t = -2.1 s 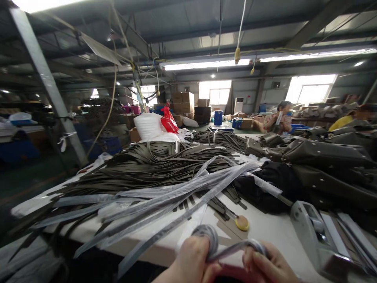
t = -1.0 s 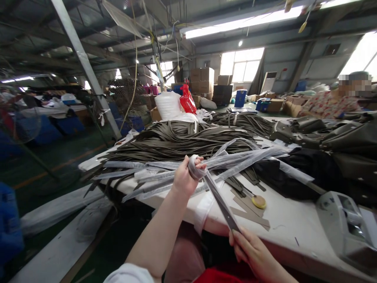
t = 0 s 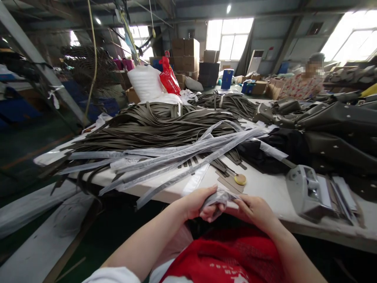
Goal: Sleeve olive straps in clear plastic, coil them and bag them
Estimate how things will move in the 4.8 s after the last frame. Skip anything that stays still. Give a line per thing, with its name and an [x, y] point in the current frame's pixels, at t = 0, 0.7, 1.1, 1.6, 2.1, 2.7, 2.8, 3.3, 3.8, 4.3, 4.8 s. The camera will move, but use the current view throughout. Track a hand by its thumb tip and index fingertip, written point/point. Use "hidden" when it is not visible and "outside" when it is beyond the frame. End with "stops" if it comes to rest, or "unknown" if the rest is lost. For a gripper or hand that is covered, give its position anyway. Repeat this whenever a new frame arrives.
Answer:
olive strap in clear plastic sleeve: [217, 201] [221, 218] [224, 222] [212, 252] [208, 250] [209, 250] [208, 249] [208, 248] [208, 247] [205, 250] [212, 255]
small cardboard strip: hidden hidden hidden hidden [229, 186] [231, 184] [234, 183] [221, 251] [219, 252] [218, 247] [217, 243]
left hand: [217, 185]/[223, 211] [226, 204]/[227, 200] [227, 204]/[230, 206] [215, 229]/[219, 237] [211, 229]/[210, 237] [213, 228]/[213, 236] [211, 227]/[213, 233] [210, 222]/[214, 231] [211, 223]/[214, 232] [212, 224]/[211, 235] [214, 233]/[218, 240]
right hand: [237, 199]/[235, 205] [224, 218]/[222, 220] [225, 221]/[222, 220] [228, 208]/[227, 207] [234, 195]/[233, 196] [240, 190]/[236, 190] [245, 189]/[241, 185] [224, 248]/[233, 257] [224, 251]/[228, 257] [210, 243]/[211, 237] [218, 230]/[219, 233]

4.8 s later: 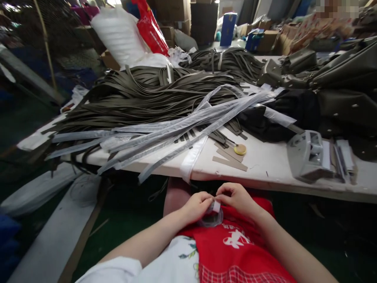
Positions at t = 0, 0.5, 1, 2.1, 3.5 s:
olive strap in clear plastic sleeve: [211, 216] [212, 216] [212, 216] [211, 196] [234, 198]
small cardboard strip: [216, 207] [216, 201] [215, 200] [217, 197] [234, 195]
left hand: [212, 199]/[217, 205] [216, 201]/[216, 209] [215, 200]/[212, 205] [219, 204]/[219, 197] [236, 189]/[234, 191]
right hand: [217, 197]/[218, 199] [210, 193]/[212, 200] [214, 192]/[213, 195] [223, 202]/[215, 197] [321, 178]/[315, 182]

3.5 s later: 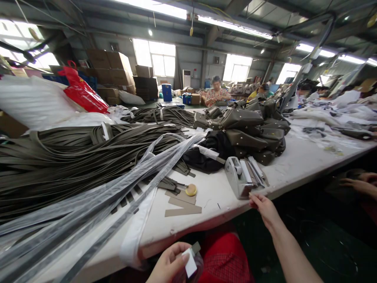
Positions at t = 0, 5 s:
olive strap in clear plastic sleeve: [144, 195] outside
left hand: [189, 252]/[191, 253] outside

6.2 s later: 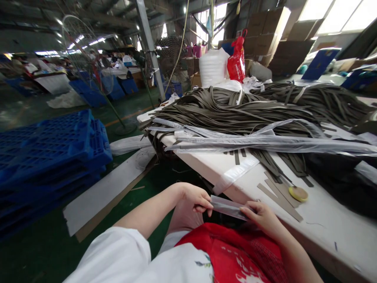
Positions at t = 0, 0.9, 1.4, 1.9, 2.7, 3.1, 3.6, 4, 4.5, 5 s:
olive strap in clear plastic sleeve: [227, 207] [221, 153] [229, 170] [236, 186] [234, 180] [233, 192] [220, 159] [237, 188] [219, 175] [213, 161]
left hand: [216, 211]/[208, 218] [230, 162]/[231, 160] unknown
right hand: [240, 209]/[248, 219] [248, 193]/[244, 188] unknown

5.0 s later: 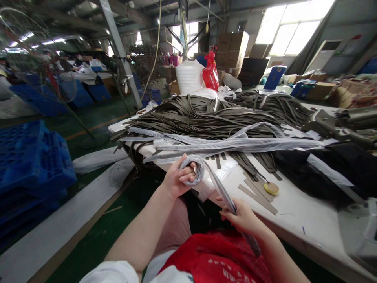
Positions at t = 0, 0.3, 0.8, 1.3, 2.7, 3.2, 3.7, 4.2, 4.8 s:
olive strap in clear plastic sleeve: [194, 170] [190, 156] [219, 195] [218, 200] [222, 250] [215, 249] stops
small cardboard strip: hidden hidden hidden hidden hidden [250, 192] [251, 190] [253, 188] [227, 250]
left hand: [186, 156]/[194, 165] [178, 146]/[190, 146] [229, 203]/[221, 206] [212, 178]/[222, 200] [228, 229]/[230, 234] [220, 233]/[216, 236] [219, 233]/[218, 238] [219, 234]/[218, 239] [224, 230]/[222, 239]
right hand: [221, 212]/[218, 201] [217, 209]/[212, 210] [243, 198]/[237, 206] [229, 199]/[217, 211] [231, 224]/[231, 226] [257, 199]/[257, 199] [256, 198]/[257, 199] [260, 197]/[259, 197] [239, 248]/[246, 258]

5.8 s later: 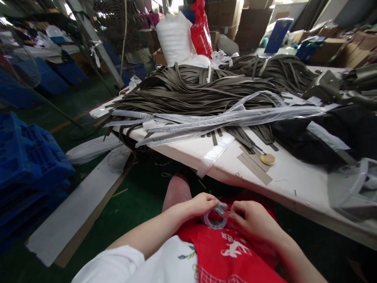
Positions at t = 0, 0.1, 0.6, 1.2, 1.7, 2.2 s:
olive strap in clear plastic sleeve: [216, 217] [216, 218] [217, 220] [218, 220] [218, 219] [225, 199]
small cardboard strip: [226, 213] [223, 210] [223, 206] [221, 208] [219, 208] [230, 197]
left hand: [218, 203]/[221, 209] [219, 204]/[222, 211] [223, 207]/[222, 212] [220, 206]/[218, 209] [223, 215]/[218, 208] [234, 193]/[230, 191]
right hand: [231, 212]/[232, 218] [230, 207]/[231, 212] [223, 195]/[226, 210] [223, 203]/[225, 209] [220, 208]/[224, 210] [246, 203]/[237, 189]

